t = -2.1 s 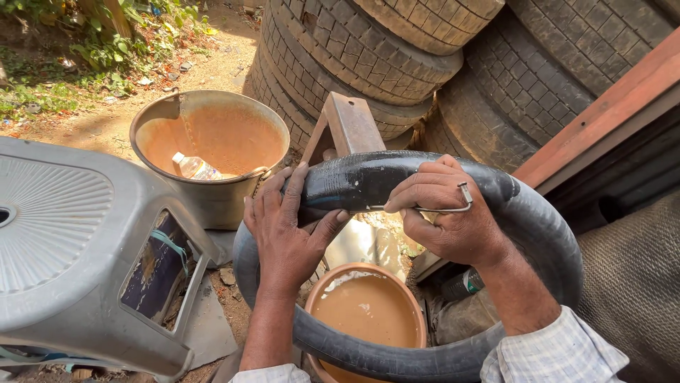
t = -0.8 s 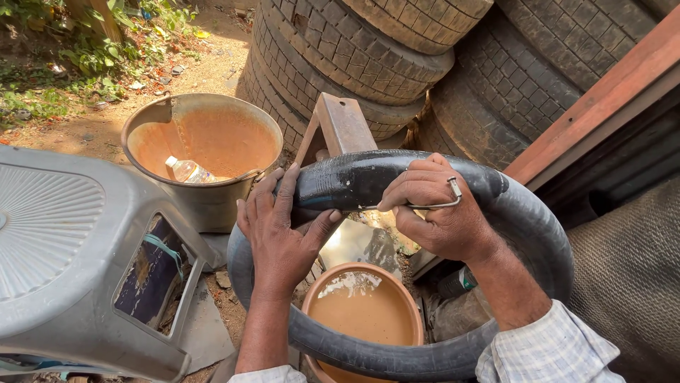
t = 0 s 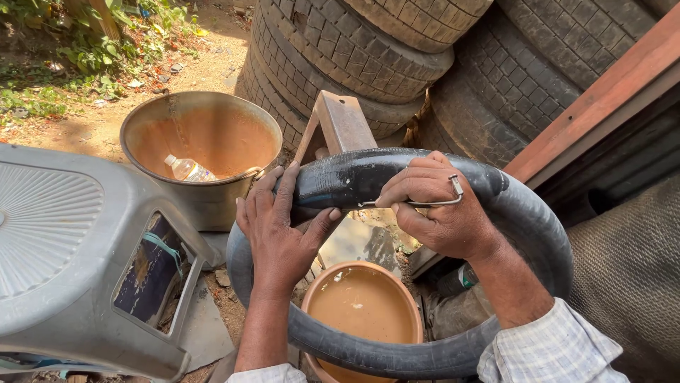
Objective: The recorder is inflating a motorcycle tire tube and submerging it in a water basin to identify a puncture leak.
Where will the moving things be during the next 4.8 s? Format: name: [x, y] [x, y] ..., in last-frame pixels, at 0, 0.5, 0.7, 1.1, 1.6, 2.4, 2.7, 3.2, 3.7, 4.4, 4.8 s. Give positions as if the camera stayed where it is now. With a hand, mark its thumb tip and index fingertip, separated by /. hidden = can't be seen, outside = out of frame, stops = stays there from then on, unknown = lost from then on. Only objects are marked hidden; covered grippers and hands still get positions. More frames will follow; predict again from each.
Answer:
black rubber inner tube: [367, 176] [365, 176] [365, 174] [367, 175] [365, 175] [365, 175] [365, 174] [364, 174] [365, 175] [398, 180] [403, 183]
thin bent metal tool: [430, 203] [430, 204] [429, 203] [430, 204] [430, 204] [430, 203] [431, 201] [439, 193] [437, 197] [518, 189] [519, 195]
left hand: [343, 216]/[296, 167] [343, 216]/[295, 167] [342, 216]/[294, 166] [342, 216]/[295, 167] [342, 217]/[294, 167] [341, 217]/[292, 165] [341, 217]/[292, 166] [340, 216]/[292, 166] [340, 216]/[292, 166] [381, 246]/[364, 196] [342, 216]/[277, 191]
right hand: [403, 212]/[388, 209] [401, 210]/[388, 209] [403, 211]/[389, 210] [402, 209]/[389, 209] [404, 210]/[392, 210] [403, 210]/[390, 210] [402, 209]/[389, 210] [411, 203]/[397, 202] [411, 204]/[396, 204] [483, 185]/[489, 163] [484, 190]/[493, 169]

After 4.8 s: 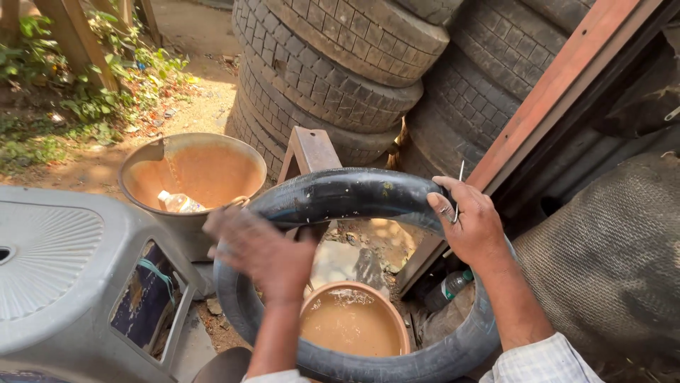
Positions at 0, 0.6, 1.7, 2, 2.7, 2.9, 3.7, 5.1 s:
left hand: [312, 227]/[251, 207] [365, 262]/[360, 231] [347, 259]/[313, 220] [344, 252]/[324, 218] [349, 253]/[323, 222] [359, 269]/[346, 267] [360, 253]/[345, 247] [339, 253]/[319, 219]

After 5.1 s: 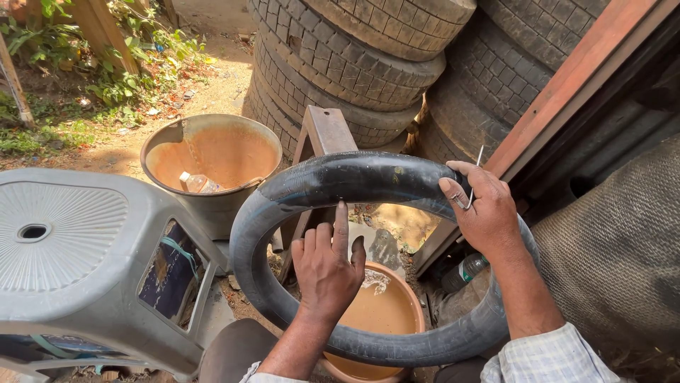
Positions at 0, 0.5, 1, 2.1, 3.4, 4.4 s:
left hand: [358, 242]/[339, 208] [358, 247]/[343, 219] [354, 248]/[338, 212] [355, 249]/[342, 231] [288, 221]/[248, 191] [275, 231]/[249, 193]

